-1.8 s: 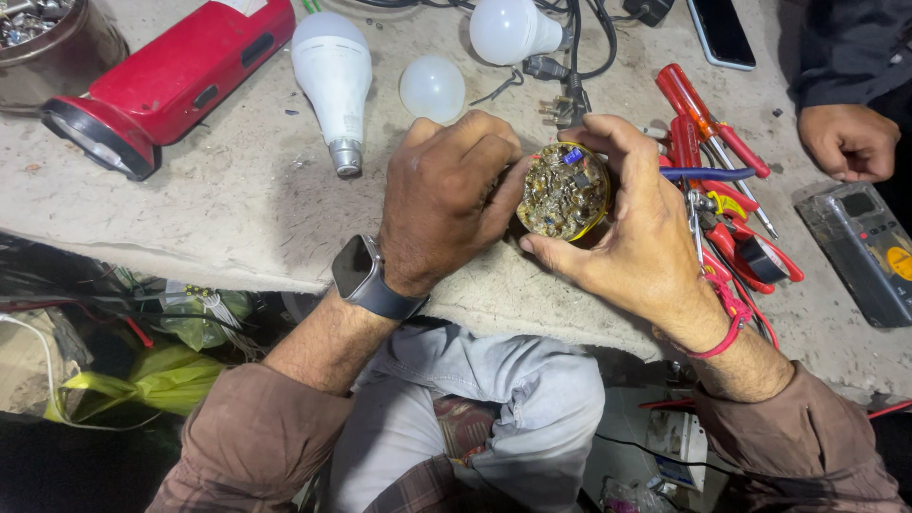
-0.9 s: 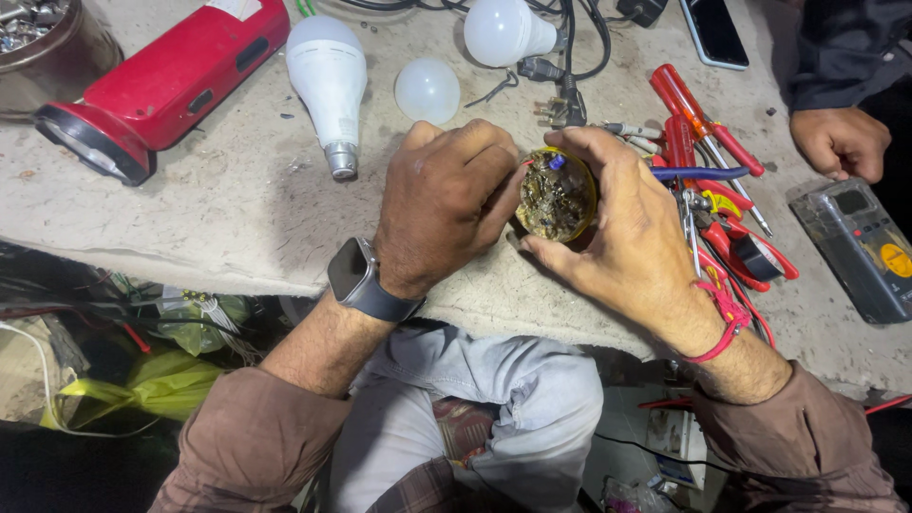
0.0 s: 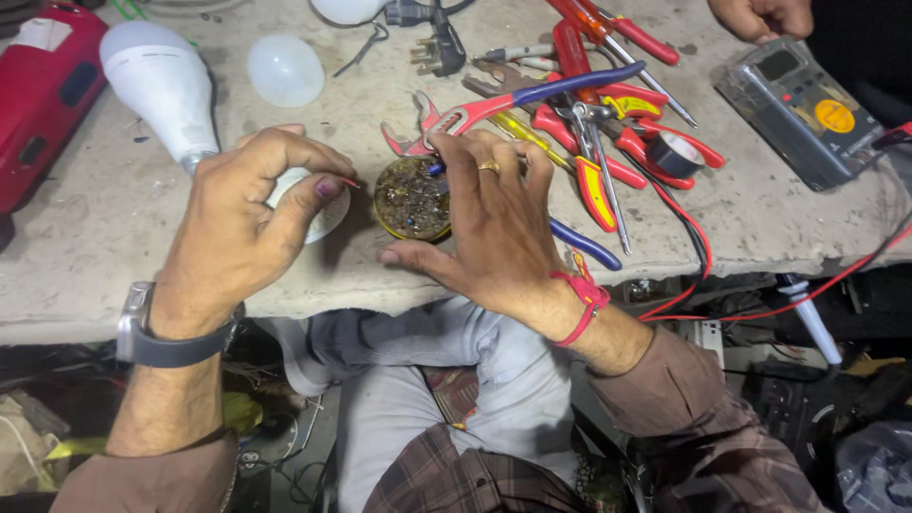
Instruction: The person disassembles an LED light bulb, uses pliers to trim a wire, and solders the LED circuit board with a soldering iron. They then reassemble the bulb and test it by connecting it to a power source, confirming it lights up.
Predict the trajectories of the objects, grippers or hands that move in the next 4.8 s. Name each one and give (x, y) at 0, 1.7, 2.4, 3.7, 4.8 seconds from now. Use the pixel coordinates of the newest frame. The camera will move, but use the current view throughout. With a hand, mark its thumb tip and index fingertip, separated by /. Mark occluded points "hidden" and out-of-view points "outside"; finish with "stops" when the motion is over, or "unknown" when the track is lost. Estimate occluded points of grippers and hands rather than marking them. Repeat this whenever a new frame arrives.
open white LED bulb with exposed circuit board: (309, 204) (292, 191) stops
soldering iron with grey-blue handle: (801, 302) hidden hidden (585, 72) (584, 66)
left hand: (326, 175)/(330, 163) (121, 297)/(113, 293) (369, 295)/(320, 273) (441, 240)/(379, 211) (442, 255)/(364, 201)

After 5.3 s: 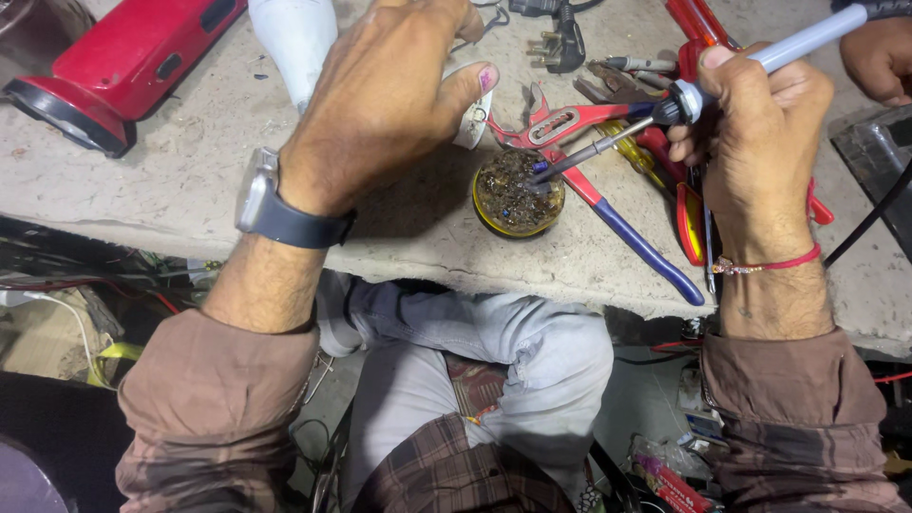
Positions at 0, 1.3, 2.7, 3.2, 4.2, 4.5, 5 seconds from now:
open white LED bulb with exposed circuit board: (472, 121) (383, 96) (380, 111) (380, 112) (380, 114) (377, 113) (434, 139)
soldering iron with grey-blue handle: (688, 101) (729, 87) (705, 85) (705, 84) (705, 85) (705, 84) (744, 136)
left hand: (483, 80)/(467, 24) (487, 158)/(476, 149) (496, 149)/(485, 144) (489, 143)/(485, 144) (490, 146)/(485, 147) (491, 144)/(482, 142) (474, 114)/(463, 107)
right hand: (724, 59)/(706, 106) (769, 51)/(757, 113) (748, 48)/(723, 105) (748, 48)/(726, 106) (745, 49)/(725, 106) (746, 49)/(726, 103) (808, 122)/(778, 143)

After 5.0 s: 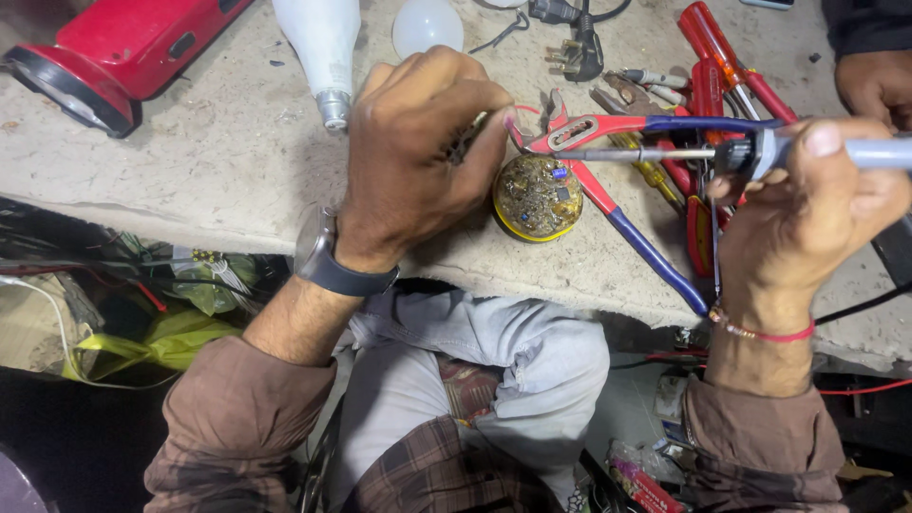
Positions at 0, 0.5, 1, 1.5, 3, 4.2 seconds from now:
open white LED bulb with exposed circuit board: (463, 138) (464, 136) (440, 220) (442, 227) (406, 197) (394, 190)
soldering iron with grey-blue handle: (762, 154) (652, 338) (623, 325) (640, 341) (501, 135) (474, 126)
left hand: (508, 116)/(498, 108) (510, 142)/(484, 65) (439, 189)/(443, 167) (462, 268)/(479, 224) (386, 222)/(375, 195) (369, 204)/(358, 195)
right hand: (827, 145)/(794, 163) (643, 352)/(683, 324) (605, 327)/(640, 324) (624, 344)/(672, 338) (399, 245)/(479, 155) (429, 237)/(471, 148)

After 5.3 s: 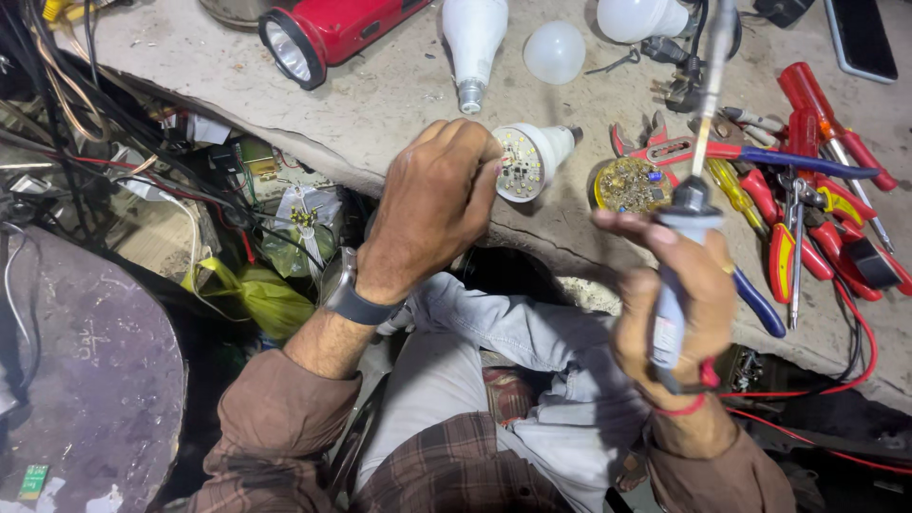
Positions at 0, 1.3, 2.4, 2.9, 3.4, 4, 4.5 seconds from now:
soldering iron with grey-blue handle: (688, 221) (626, 120) (614, 98) (615, 100) (704, 226) (660, 296) (612, 274)
left hand: (497, 165)/(486, 157) (498, 168)/(495, 154) (491, 156)/(499, 139) (499, 146)/(506, 134) (489, 149)/(504, 127) (489, 144)/(493, 138) (492, 141)/(495, 140)
right hand: (634, 269)/(669, 233) (531, 190)/(606, 139) (541, 177)/(600, 117) (543, 177)/(601, 119) (666, 266)/(694, 222) (666, 315)/(699, 293) (613, 299)/(638, 267)

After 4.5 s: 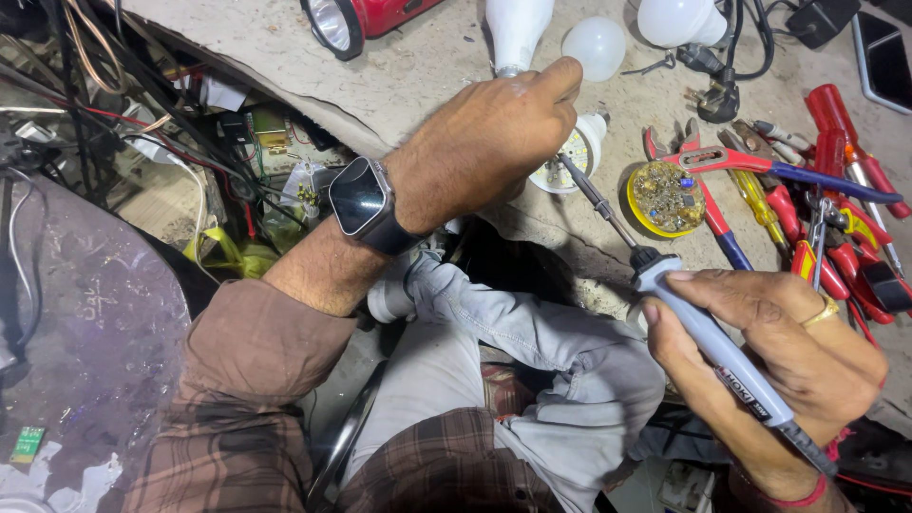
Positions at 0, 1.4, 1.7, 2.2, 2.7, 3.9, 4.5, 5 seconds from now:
soldering iron with grey-blue handle: (657, 275) (646, 265) (643, 265) (644, 271) (642, 264) (621, 250) (712, 318) (734, 314)
left hand: (533, 131)/(537, 130) (546, 135)/(546, 134) stops
right hand: (654, 300)/(686, 270) (643, 291)/(674, 263) (636, 292)/(669, 262) (644, 306)/(685, 290) (642, 299)/(685, 279) (616, 279)/(661, 270) (701, 364)/(752, 351) (729, 354)/(768, 330)

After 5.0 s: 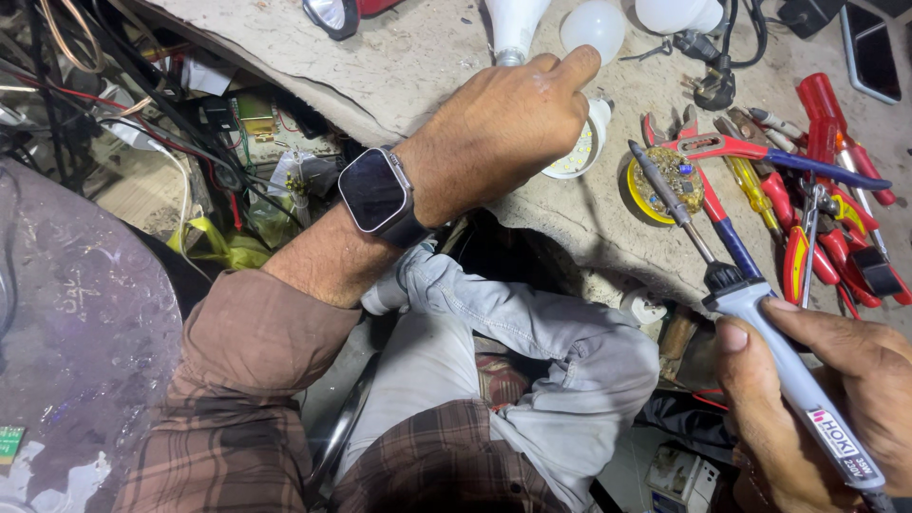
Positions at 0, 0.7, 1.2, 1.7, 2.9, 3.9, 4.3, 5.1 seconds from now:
open white LED bulb with exposed circuit board: (581, 144) (581, 127) (591, 125) (601, 122) (633, 153) (598, 129) (589, 115) (539, 79)
soldering iron with grey-blue handle: (738, 298) outside outside (895, 477) hidden hidden hidden hidden
left hand: (553, 117)/(543, 121) (561, 193)/(579, 52) unknown
right hand: (733, 337)/(772, 313) outside/(904, 499) outside outside outside (670, 120)/(681, 93) (655, 118)/(669, 87) (618, 110)/(592, 90)

